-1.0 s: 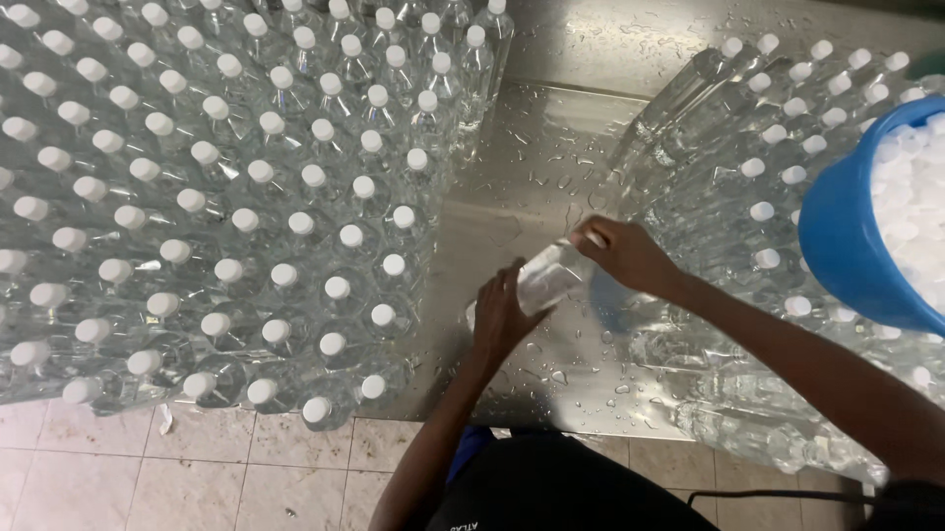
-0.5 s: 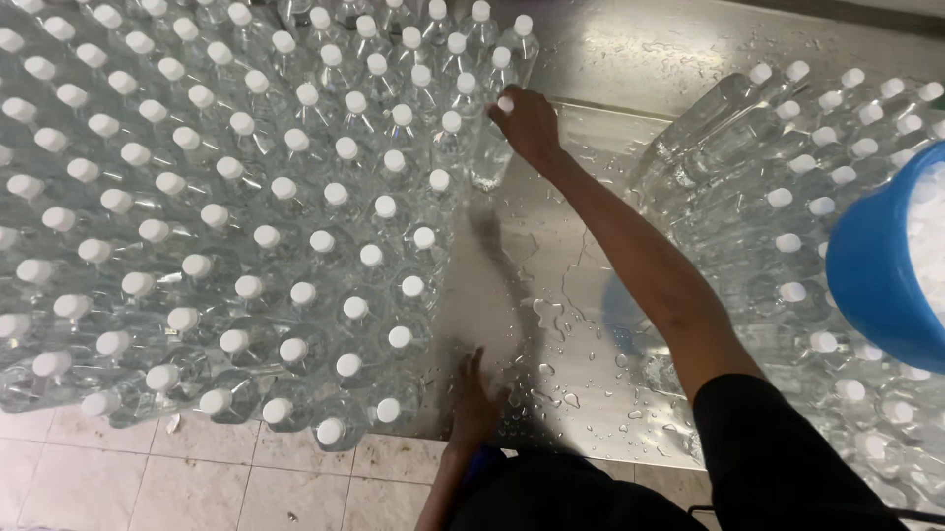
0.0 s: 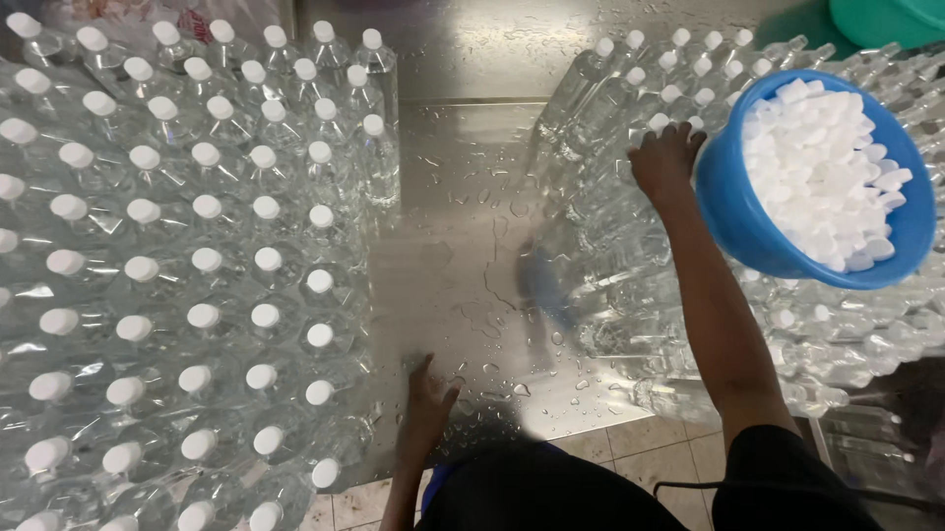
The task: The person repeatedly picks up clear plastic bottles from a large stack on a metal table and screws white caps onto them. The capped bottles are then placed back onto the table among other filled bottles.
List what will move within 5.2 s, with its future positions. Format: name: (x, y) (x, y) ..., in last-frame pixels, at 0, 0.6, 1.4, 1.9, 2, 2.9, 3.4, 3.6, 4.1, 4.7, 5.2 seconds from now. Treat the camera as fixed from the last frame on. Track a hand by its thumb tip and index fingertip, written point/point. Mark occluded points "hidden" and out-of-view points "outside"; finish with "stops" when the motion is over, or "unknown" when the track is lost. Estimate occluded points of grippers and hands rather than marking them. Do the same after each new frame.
clear plastic bottle with white cap: (608, 189) (537, 304) (484, 368) (508, 400) (515, 399) (515, 463) (505, 381) (493, 371) (398, 240) (376, 209) (376, 209)
clear plastic bottle with white cap: (614, 236) (614, 236) (614, 236) (614, 236) (614, 236) (614, 236) (614, 236) (614, 236) (614, 236) (607, 231) (581, 244)
left hand: (460, 382)/(434, 354) (542, 356)/(485, 273) (506, 366)/(482, 343) (526, 446)/(518, 363) (528, 449)/(518, 371) (503, 484)/(541, 451) (529, 395)/(508, 347) (503, 387)/(502, 336) (450, 335)/(403, 295) (467, 383)/(437, 344) (491, 383)/(467, 345)
right hand: (622, 150)/(643, 140) (551, 263)/(557, 250) (537, 294)/(533, 277) (560, 344)/(570, 348) (564, 342)/(596, 372) (575, 434)/(581, 397) (554, 316)/(571, 333) (549, 330)/(564, 328) (380, 210)/(392, 201) (624, 193)/(631, 183) (600, 212)/(606, 198)

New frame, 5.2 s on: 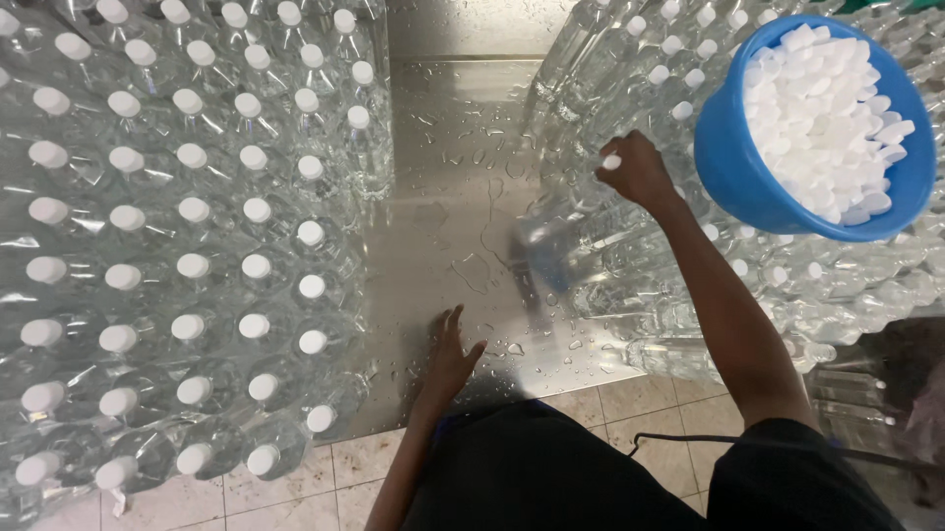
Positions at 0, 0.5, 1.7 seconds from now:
clear plastic bottle with white cap: (579, 204) (526, 282) (507, 364)
left hand: (487, 344)/(463, 307) (546, 327)/(502, 250) (517, 397)/(524, 344)
right hand: (599, 173)/(606, 158) (537, 279)/(541, 253) (565, 344)/(569, 336)

